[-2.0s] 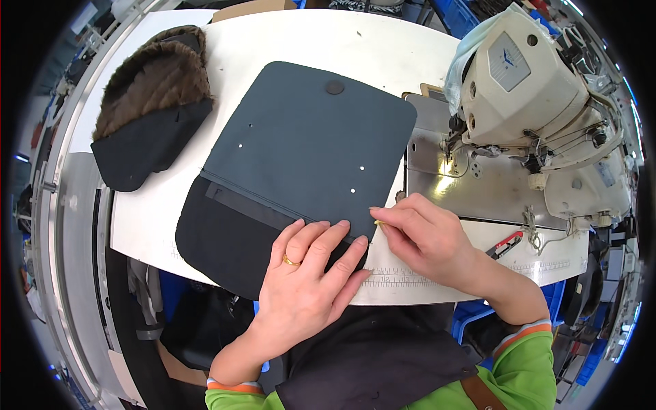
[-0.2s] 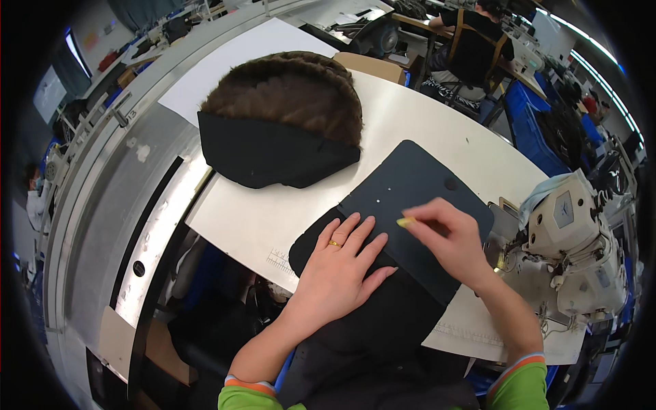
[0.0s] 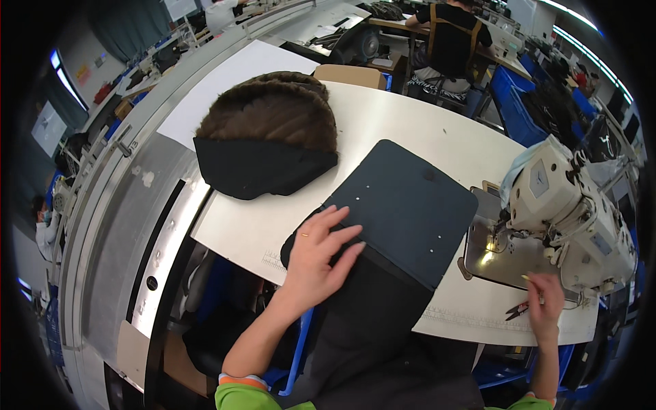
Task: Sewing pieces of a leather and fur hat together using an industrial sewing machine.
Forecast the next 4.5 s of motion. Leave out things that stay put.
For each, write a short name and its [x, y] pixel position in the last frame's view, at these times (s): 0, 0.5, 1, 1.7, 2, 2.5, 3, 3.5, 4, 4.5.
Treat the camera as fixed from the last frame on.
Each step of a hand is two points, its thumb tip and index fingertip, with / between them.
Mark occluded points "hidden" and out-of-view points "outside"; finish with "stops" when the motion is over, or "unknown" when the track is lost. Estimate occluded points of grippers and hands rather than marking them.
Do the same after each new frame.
dark teal leather and black fabric hat panel: [383, 236] [369, 228] [376, 271] [394, 331] [328, 308] [312, 192] [355, 253] [360, 274] [367, 266] [338, 276]
brown fur and black fabric hat piece: [266, 141] [269, 140] [307, 167] [347, 188] [347, 188] [347, 188] [437, 209] [372, 210] [381, 206] [341, 203]
small yellow tailor's chalk: [526, 277] [578, 304] stops
red and black thread snips: [519, 309] [519, 309] [519, 309] [519, 309] [519, 309] [519, 309] [519, 309] [514, 306] [555, 279] [555, 279]
left hand: [354, 249]/[354, 226] [313, 180]/[313, 176] [347, 215]/[344, 209] [411, 300]/[392, 270] [362, 213]/[327, 206] [371, 123]/[364, 101] [381, 190]/[363, 169] [423, 260]/[444, 242] [417, 259]/[436, 231] [417, 254]/[424, 221]
right hand: [529, 286]/[532, 278] [540, 319]/[551, 299] [412, 336]/[411, 324] [449, 396]/[448, 391] [423, 391]/[414, 379] [389, 198]/[396, 187] [432, 250]/[428, 256] [498, 311]/[506, 290] [466, 281]/[474, 243] [438, 244]/[443, 216]

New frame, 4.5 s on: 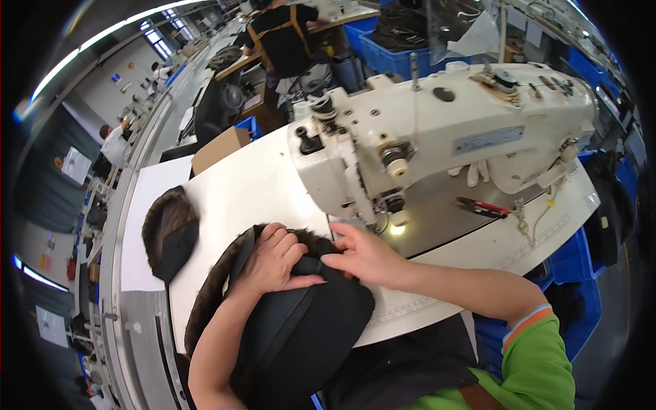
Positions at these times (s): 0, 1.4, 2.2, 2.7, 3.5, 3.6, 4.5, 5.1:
dark teal leather and black fabric hat panel: [292, 323] [324, 341] [323, 338] [332, 340] [332, 339] [333, 339] [340, 341] [339, 333]
brown fur and black fabric hat piece: [213, 295] [246, 289] [248, 284] [252, 286] [267, 363] [264, 363] [245, 292] [234, 293]
left hand: [322, 279]/[304, 252] [357, 290]/[356, 280] [353, 288]/[353, 276] [366, 290]/[370, 281] [353, 281]/[353, 274] [354, 281]/[354, 275] [354, 279]/[353, 273] [346, 270]/[354, 259]
right hand: [327, 263]/[330, 228] [365, 277]/[359, 279] [376, 285]/[370, 288] [374, 286]/[368, 288] [371, 280]/[379, 287] [370, 271]/[373, 283] [383, 289]/[373, 285] [380, 288]/[397, 288]

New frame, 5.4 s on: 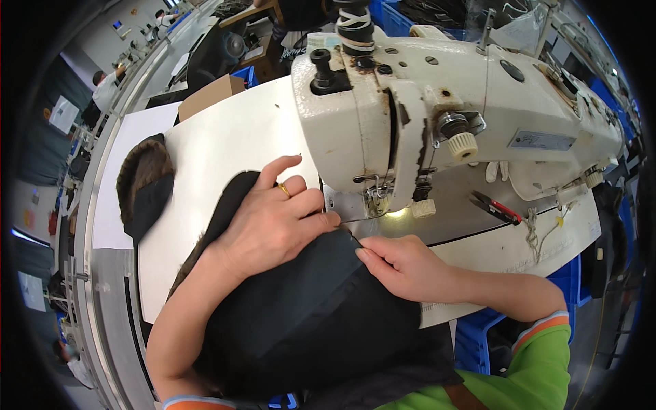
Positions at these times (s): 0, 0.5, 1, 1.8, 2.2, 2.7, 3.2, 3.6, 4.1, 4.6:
dark teal leather and black fabric hat panel: [308, 302] [305, 274] [308, 269] [292, 276] [290, 260] [273, 230] [255, 212] [254, 239] [235, 249] [225, 245]
brown fur and black fabric hat piece: [192, 264] [183, 227] [197, 223] [201, 183] [188, 260] [207, 203] [202, 204] [200, 214] [204, 226] [200, 226]
left hand: [325, 229]/[333, 223] [333, 208]/[341, 192] [334, 198]/[346, 179] [300, 157]/[314, 125] [225, 158]/[230, 135] [327, 276]/[345, 225] [318, 256]/[344, 221] [340, 252]/[349, 230] [312, 252]/[353, 223] [307, 254]/[347, 226]
right hand: [360, 260]/[374, 264] [355, 232]/[368, 251] [368, 231]/[392, 254] [381, 229]/[380, 245] [368, 273]/[408, 295] [376, 274]/[362, 266] [374, 264]/[371, 257] [388, 267]/[382, 255] [380, 269]/[380, 256] [381, 272]/[380, 257]

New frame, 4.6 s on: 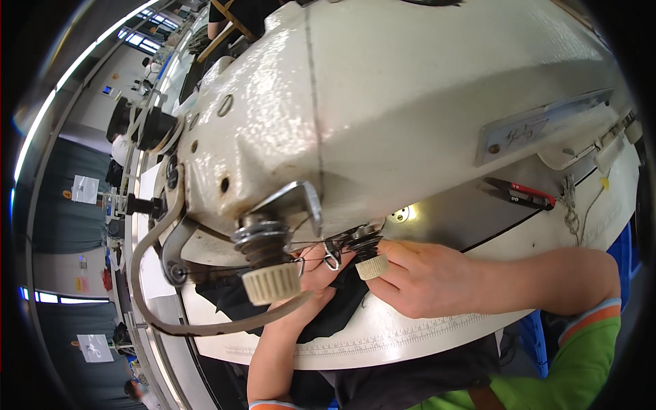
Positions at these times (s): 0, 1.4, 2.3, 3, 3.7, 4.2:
dark teal leather and black fabric hat panel: [236, 292] [334, 320] [268, 263] [277, 254] [273, 271] [264, 275]
brown fur and black fabric hat piece: [210, 282] hidden [209, 267] [209, 260] [195, 265] [204, 267]
left hand: [323, 277]/[354, 245] [324, 291]/[343, 249] [346, 287]/[365, 246] [354, 270]/[366, 230] [355, 265]/[362, 227] [348, 262]/[357, 231]
right hand: [394, 290]/[390, 276] [400, 263]/[393, 249] [410, 283]/[399, 274] [412, 262]/[399, 259] [409, 269]/[408, 266] [400, 284]/[386, 281]

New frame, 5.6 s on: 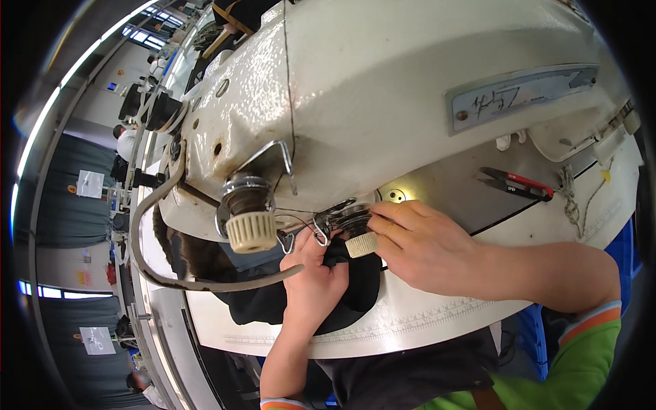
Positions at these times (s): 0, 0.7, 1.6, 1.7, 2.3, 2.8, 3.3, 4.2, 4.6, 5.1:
dark teal leather and black fabric hat panel: [256, 277] [259, 274] [280, 257] [276, 277] [274, 261] [267, 249] [257, 238] [264, 253] [275, 269] [261, 272]
brown fur and black fabric hat piece: [200, 261] [196, 262] [200, 272] [205, 251] [211, 255] [209, 248] [206, 243] [207, 280] [210, 270] [206, 266]
left hand: [339, 252]/[340, 229] [335, 241]/[333, 227] [353, 269]/[368, 225] [357, 267]/[367, 228] [365, 268]/[366, 230] [355, 249]/[359, 223] [340, 240]/[354, 215] [340, 267]/[354, 231] [358, 277]/[369, 239] [364, 276]/[372, 240]
right hand: [393, 257]/[383, 237] [388, 283]/[381, 269] [403, 300]/[389, 284] [408, 296]/[388, 283] [408, 307]/[392, 293] [400, 296]/[391, 285] [357, 313]/[348, 308] [398, 313]/[392, 301] [401, 312]/[391, 300] [403, 310]/[392, 297]

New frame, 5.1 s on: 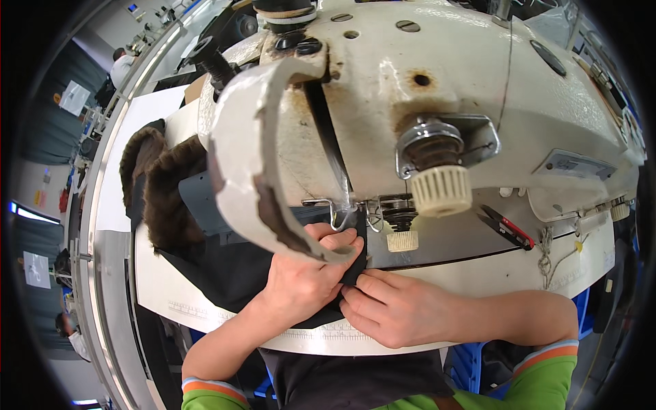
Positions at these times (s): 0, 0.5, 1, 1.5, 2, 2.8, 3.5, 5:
dark teal leather and black fabric hat panel: [231, 244] [241, 219] [241, 225] [256, 221] [243, 222] [256, 227] [224, 232] [259, 281]
brown fur and black fabric hat piece: [172, 220] [176, 214] [162, 202] [168, 248] [178, 259] [159, 203] [189, 222] [160, 214]
left hand: [336, 275]/[358, 241] [325, 256]/[351, 227] [319, 271]/[343, 250] [329, 273]/[349, 251] [326, 273]/[351, 254] [327, 261]/[351, 237] [316, 241]/[324, 231] [295, 236]/[342, 222]
right hand: [369, 318]/[362, 302] [354, 328]/[340, 324] [362, 341]/[352, 323] [365, 334]/[354, 314] [369, 331]/[356, 316] [369, 315]/[359, 298] [357, 295]/[349, 286] [366, 313]/[372, 301]

